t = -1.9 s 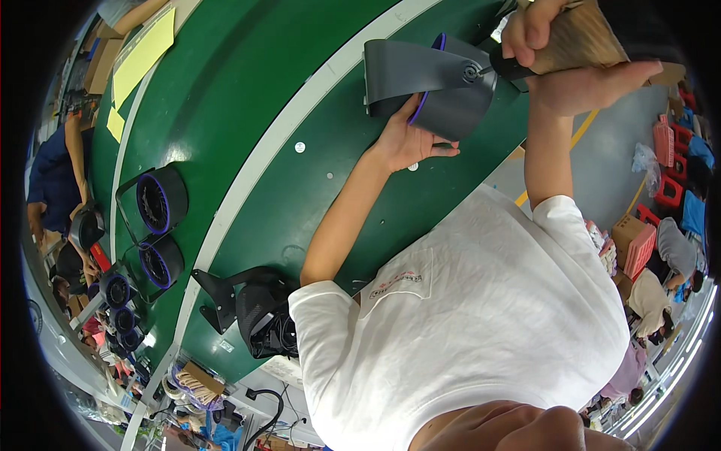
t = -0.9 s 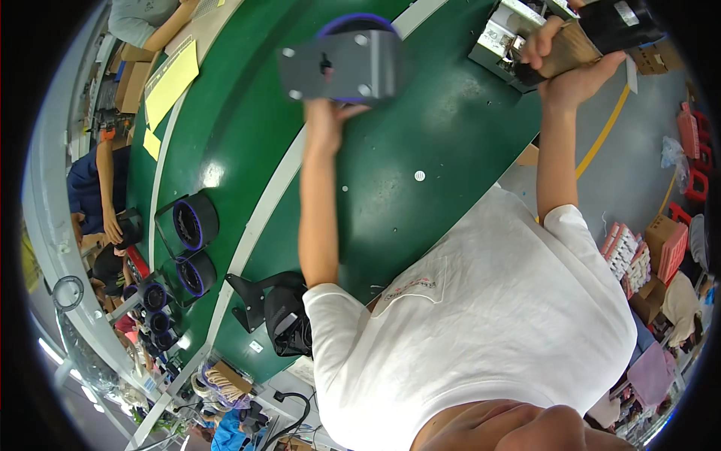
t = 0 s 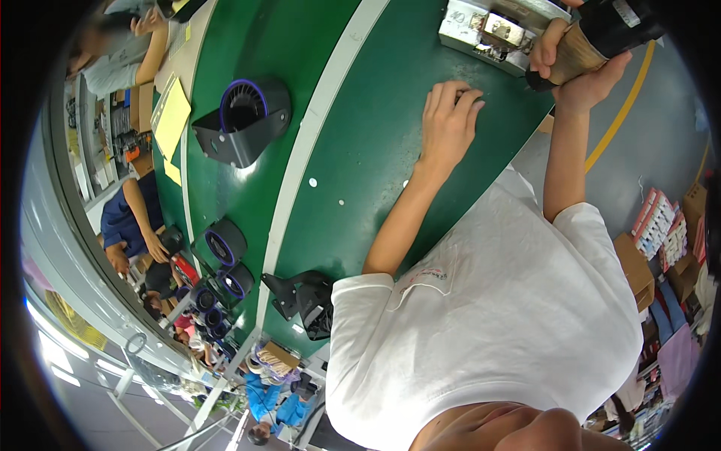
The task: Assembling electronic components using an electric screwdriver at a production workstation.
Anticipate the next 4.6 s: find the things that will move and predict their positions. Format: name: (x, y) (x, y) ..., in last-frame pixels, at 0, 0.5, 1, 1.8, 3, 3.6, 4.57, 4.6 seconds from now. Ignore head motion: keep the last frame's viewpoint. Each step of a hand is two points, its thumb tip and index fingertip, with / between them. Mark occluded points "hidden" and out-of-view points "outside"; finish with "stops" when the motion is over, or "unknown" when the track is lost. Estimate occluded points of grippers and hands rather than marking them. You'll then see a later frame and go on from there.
electric screwdriver: (595, 39) (601, 35) (586, 42) (572, 33) outside outside (464, 2) outside
left hand: (478, 105)/(478, 98) (464, 75)/(467, 69) (491, 6)/outside (489, 40)/(485, 4) (424, 38)/(435, 42) (422, 43)/(441, 52) (443, 50)/(452, 59) (446, 47)/(455, 57)
right hand: (612, 57)/(618, 28) (634, 64)/outside (614, 64)/(542, 12) (597, 43)/(538, 6) (444, 148)/(426, 122) (409, 207)/(386, 199) (434, 211)/(411, 213) (432, 211)/(411, 211)

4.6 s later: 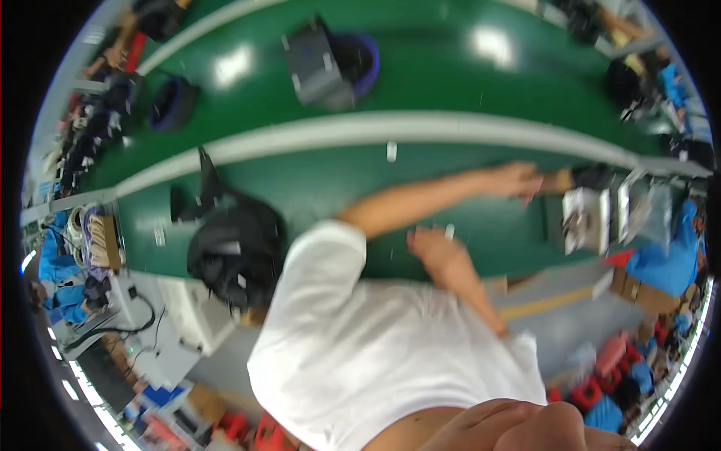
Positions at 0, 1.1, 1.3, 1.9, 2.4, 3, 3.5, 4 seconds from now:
right hand: (425, 256)/(412, 242) (404, 257)/(397, 249) (411, 253)/(406, 244) (442, 240)/(436, 234) (486, 204)/(489, 200) (481, 181)/(481, 173) (484, 183)/(488, 177) (487, 186)/(490, 179)

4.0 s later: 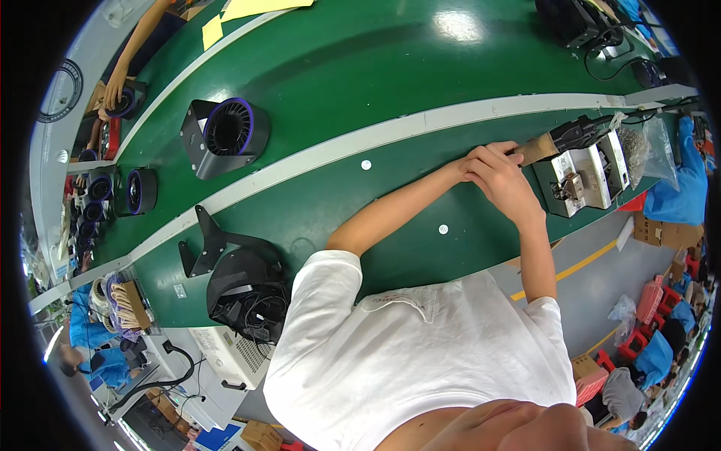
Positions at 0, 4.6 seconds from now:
electric screwdriver: (557, 140) (538, 135)
right hand: (471, 176)/(472, 168) (675, 294)/(675, 286)

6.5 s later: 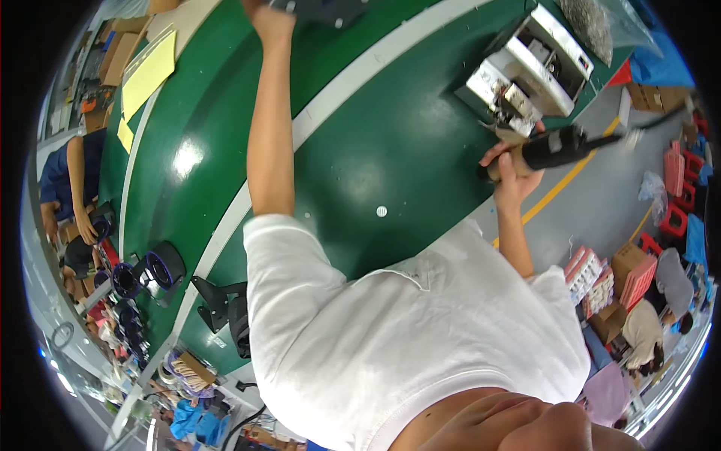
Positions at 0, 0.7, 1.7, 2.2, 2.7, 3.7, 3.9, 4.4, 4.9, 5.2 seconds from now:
electric screwdriver: (541, 152) (582, 110) (538, 127) (621, 118) (584, 102) (558, 159) (540, 156) (574, 118) (564, 124) (572, 127)
gray fan with purple rim and bracket: (323, 10) (413, 159) (415, 163) (409, 148) (416, 140) (424, 136) (415, 133) (243, 62) (209, 90) (209, 90)
gray fan with purple rim and bracket: hidden hidden hidden hidden hidden hidden hidden outside outside (336, 17)
left hand: outside (404, 147)/(430, 125) (410, 151)/(435, 127) (394, 131)/(411, 120) (387, 133)/(435, 167) (394, 136)/(437, 165) (390, 134)/(430, 154) (196, 62)/(209, 57) outside outside
right hand: (497, 150)/(534, 121) (541, 84)/(571, 72) (447, 95)/(508, 23) (571, 82)/(604, 68) (551, 75)/(577, 64) (474, 134)/(505, 73) (480, 154)/(500, 65) (554, 115)/(556, 79) (582, 149)/(546, 87) (596, 159)/(552, 89)

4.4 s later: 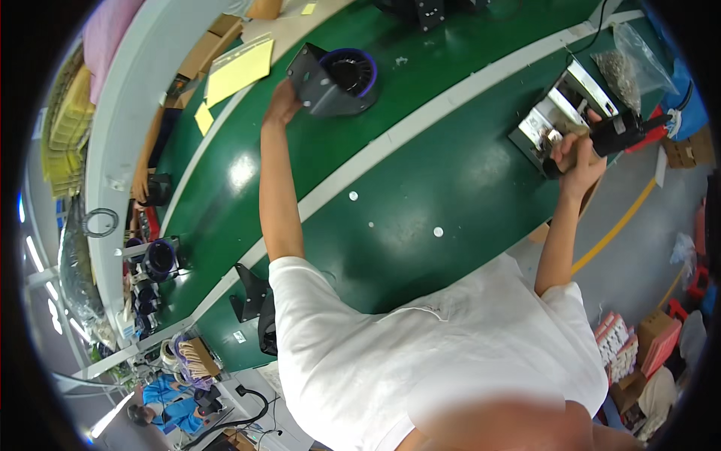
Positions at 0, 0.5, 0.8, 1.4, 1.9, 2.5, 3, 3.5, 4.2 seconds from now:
electric screwdriver: (603, 139) (598, 150) (603, 152) (601, 154) (624, 142) (608, 125) (572, 118) (545, 130) (612, 143)
gray fan with purple rim and bracket: (335, 81) (300, 97) stops
gray fan with purple rim and bracket: (415, 10) (415, 10) (428, 50) (451, 153) (473, 179) (472, 182) (472, 184) (467, 183) (466, 169)
left hand: (294, 69)/(303, 70) outside outside (443, 147)/(448, 115) (469, 183)/(483, 151) unknown
right hand: (587, 135)/(588, 110) (612, 166)/(582, 123) (624, 173)/(586, 123) (616, 181)/(592, 108) (641, 180)/(615, 104) (651, 143)/(597, 63) (580, 113)/(531, 68) (604, 158)/(517, 74) (633, 187)/(605, 107)

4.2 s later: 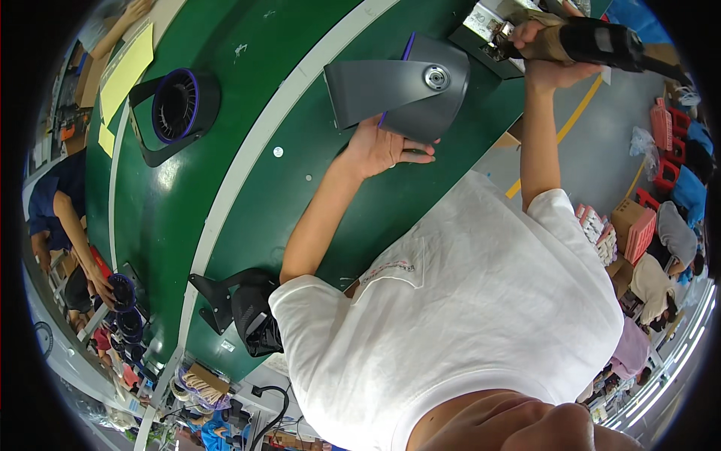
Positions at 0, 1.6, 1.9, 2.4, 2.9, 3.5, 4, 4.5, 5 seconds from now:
electric screwdriver: (577, 41) (580, 40) (589, 28) (567, 21) (542, 20) (546, 37) (559, 68) (601, 72) (572, 41)
gray fan with purple rim and bracket: (403, 88) hidden (421, 81) (427, 81) (420, 79) (198, 98) (225, 72) stops
gray fan with purple rim and bracket: hidden hidden hidden hidden hidden outside outside outside (392, 90)
right hand: (610, 87)/(562, 4) (608, 79)/(564, 5) (631, 57)/outside unknown

